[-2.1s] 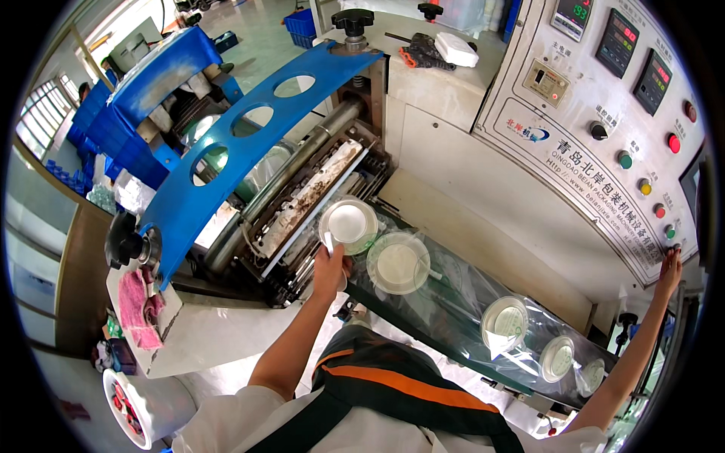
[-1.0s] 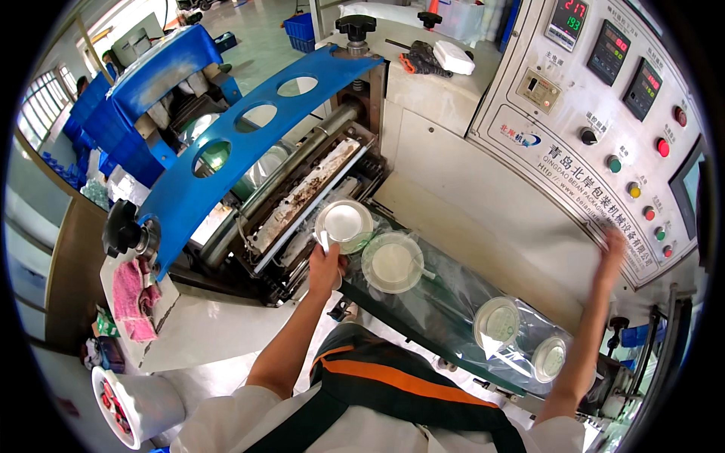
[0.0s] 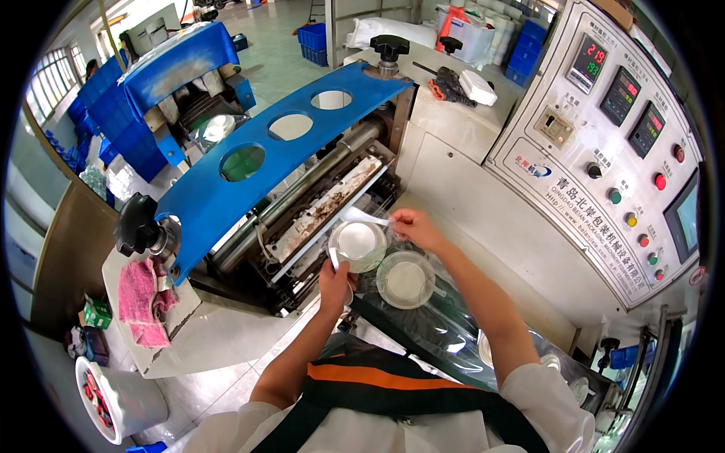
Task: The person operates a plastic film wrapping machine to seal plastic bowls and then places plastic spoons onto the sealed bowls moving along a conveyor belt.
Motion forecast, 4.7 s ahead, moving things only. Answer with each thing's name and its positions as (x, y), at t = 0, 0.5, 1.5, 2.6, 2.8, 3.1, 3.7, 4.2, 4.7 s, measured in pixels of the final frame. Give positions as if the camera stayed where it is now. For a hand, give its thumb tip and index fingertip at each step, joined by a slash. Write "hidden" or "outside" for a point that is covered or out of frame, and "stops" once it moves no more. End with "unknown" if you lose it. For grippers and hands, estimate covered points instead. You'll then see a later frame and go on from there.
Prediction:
white soup spoon: (334, 259) (336, 260) (338, 266) (326, 259) (309, 251) (318, 249) (333, 255) (322, 251) (314, 249)
white bowl and plate set: (357, 243) (351, 244) (341, 233) (365, 242) (358, 244) (367, 246) (358, 243) (358, 239) (358, 235)
left hand: (345, 262)/(347, 262) (348, 262)/(346, 264) (356, 266)/(351, 268) (342, 269)/(339, 267) (323, 253)/(323, 250) (328, 248)/(328, 251) (346, 256)/(337, 261) (333, 254)/(336, 258) (327, 253)/(317, 262)
right hand: (391, 222)/(390, 224) (380, 209)/(380, 206) (350, 198)/(348, 195) (443, 235)/(443, 211) (567, 240)/(580, 224) (620, 258)/(630, 251) (638, 263)/(639, 258) stops

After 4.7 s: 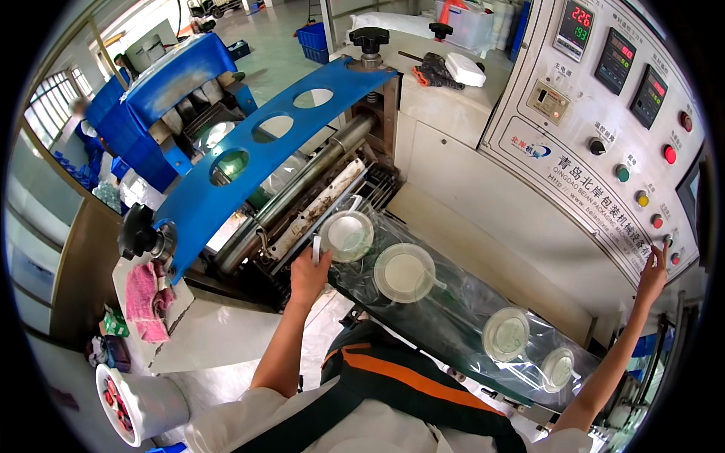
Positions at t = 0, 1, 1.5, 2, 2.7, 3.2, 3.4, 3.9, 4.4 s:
white soup spoon: (316, 250) (294, 242) (369, 279) (395, 300) (379, 277) (325, 269) (328, 274) (398, 311) (388, 304)
white bowl and plate set: (347, 236) (299, 218) stops
left hand: (329, 253)/(320, 263) (307, 243)/(307, 253) (386, 281)/(386, 282) (399, 308)/(392, 299) (381, 287)/(373, 269) (336, 276)/(331, 265) (338, 279)/(333, 270) (399, 319)/(396, 306) (391, 314)/(386, 301)
right hand: (655, 252)/(655, 247) (654, 264)/(655, 259) (605, 217)/(610, 209) (621, 213)/(621, 212) (621, 223)/(622, 219) (630, 229)/(637, 220) (638, 238)/(642, 232) (645, 234)/(646, 230) (644, 228)/(645, 226)

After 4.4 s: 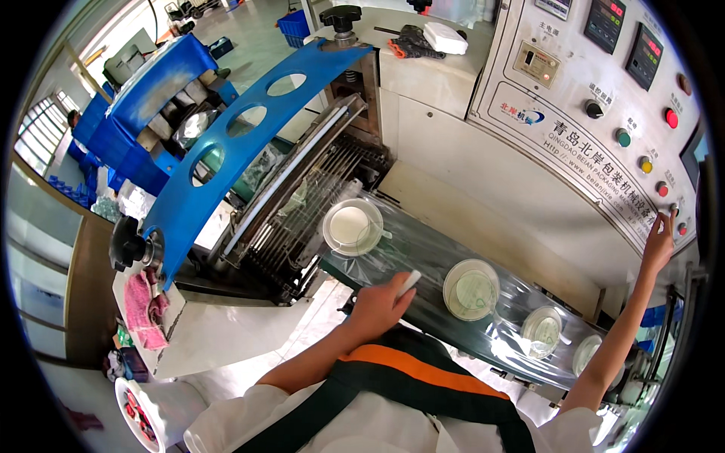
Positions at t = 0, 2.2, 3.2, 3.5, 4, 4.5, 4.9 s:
white soup spoon: (409, 283) (445, 353) (424, 286) (425, 279) (419, 326) (458, 352) (455, 351)
left hand: (412, 293)/(407, 279) (453, 360)/(453, 348) (433, 293)/(422, 288) (432, 286)/(422, 282) (433, 334)/(424, 330) (461, 365)/(458, 357) (460, 363)/(451, 358)
right hand: (661, 216)/(662, 215) (661, 202)/(666, 199) (673, 203)/(672, 198) (672, 204)/(672, 199) (671, 201)/(671, 197) (670, 200)/(670, 197) (675, 206)/(671, 200)

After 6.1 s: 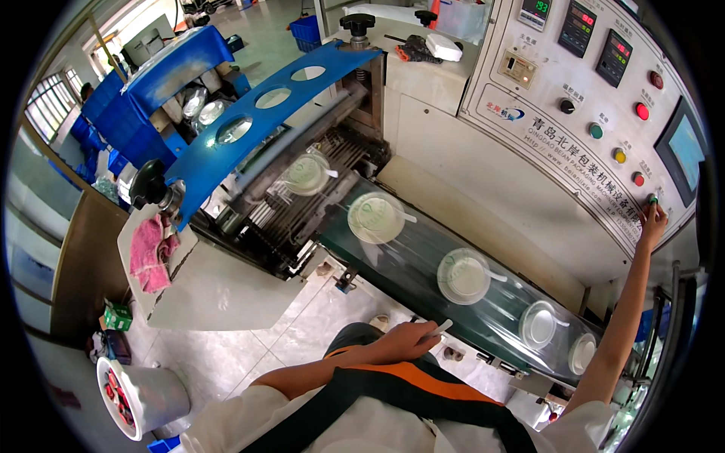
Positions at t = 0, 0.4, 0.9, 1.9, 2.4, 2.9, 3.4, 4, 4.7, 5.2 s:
white soup spoon: (442, 328) (462, 354) (446, 416) hidden hidden (649, 372) (634, 379) stops
left hand: (437, 342)/(430, 338) (450, 361)/(448, 360) (467, 440)/(460, 440) unknown
right hand: (653, 202)/(653, 203) (591, 280)/(582, 274) (450, 446)/(445, 438) unknown

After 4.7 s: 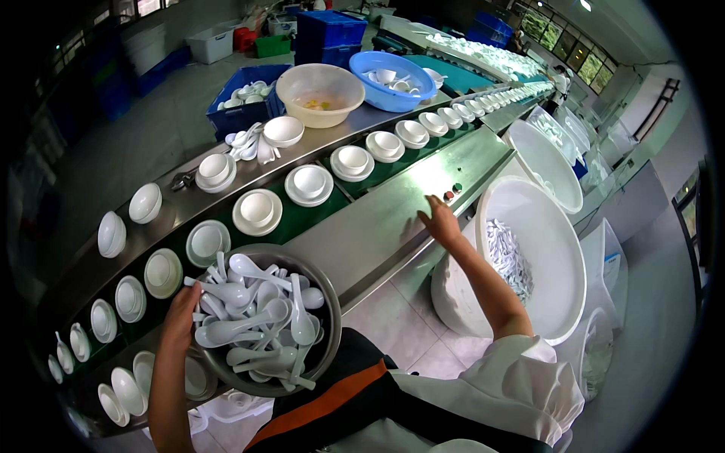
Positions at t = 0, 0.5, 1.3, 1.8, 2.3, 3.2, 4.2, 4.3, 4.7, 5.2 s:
white soup spoon: hidden (211, 284) (186, 341) (212, 271) (103, 292) stops
white soup spoon: hidden hidden (198, 333) (223, 252) (99, 309) hidden (83, 317) stops
white soup spoon: hidden hidden (299, 222) (202, 247) (130, 266) hidden (142, 257) (122, 251) (145, 265) (139, 266)
white soup spoon: hidden hidden hidden hidden hidden hidden hidden hidden (237, 276) (222, 208)
left hand: (194, 285)/(207, 287) (190, 276)/(195, 269) (165, 300)/(170, 305) (202, 226)/(204, 226) (89, 268)/(94, 272) (97, 315)/(89, 298) (146, 263)/(146, 257) (123, 257)/(121, 253) (145, 271)/(142, 272) (222, 301)/(213, 277)
right hand: (419, 213)/(427, 195) (433, 199)/(441, 189) (304, 221)/(300, 223) (227, 220)/(206, 200) (128, 241)/(134, 250) (156, 255)/(152, 246) (191, 237)/(189, 232) (189, 240)/(180, 228) (247, 267)/(235, 263) (230, 196)/(228, 192)

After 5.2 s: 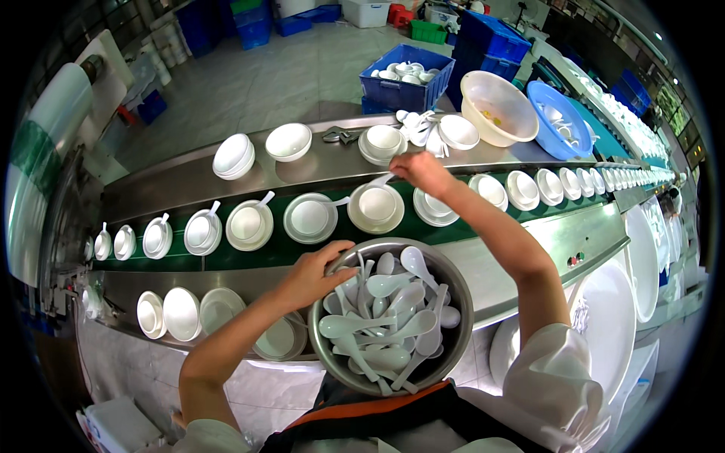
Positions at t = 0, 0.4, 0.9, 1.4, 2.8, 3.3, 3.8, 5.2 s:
metal basin of white spoons: (391, 316) (421, 309) (442, 300) (457, 298) (523, 260) (533, 258) (506, 274) (559, 264)
white soup spoon: (383, 180) (397, 189) (397, 189) (397, 189) (397, 189) (397, 189) (397, 189) hidden
white soup spoon: (417, 266) (437, 257) (430, 151) (451, 186) stops
white soup spoon: hidden hidden (431, 265) (451, 270) (499, 183) stops
white soup spoon: hidden hidden hidden hidden (451, 161) (530, 177) stops
left hand: (354, 276)/(351, 247) (387, 281)/(379, 254) (413, 272)/(395, 253) (435, 273)/(423, 264) (449, 188)/(441, 164) (510, 239)/(498, 238) (478, 274)/(472, 274) (562, 284)/(553, 278)
right hand: (394, 172)/(393, 166) (439, 257)/(431, 239) (434, 156)/(429, 152) (468, 249)/(463, 241) (467, 157)/(464, 154) (533, 181)/(529, 174) (576, 276)/(573, 272) (541, 156)/(539, 153)

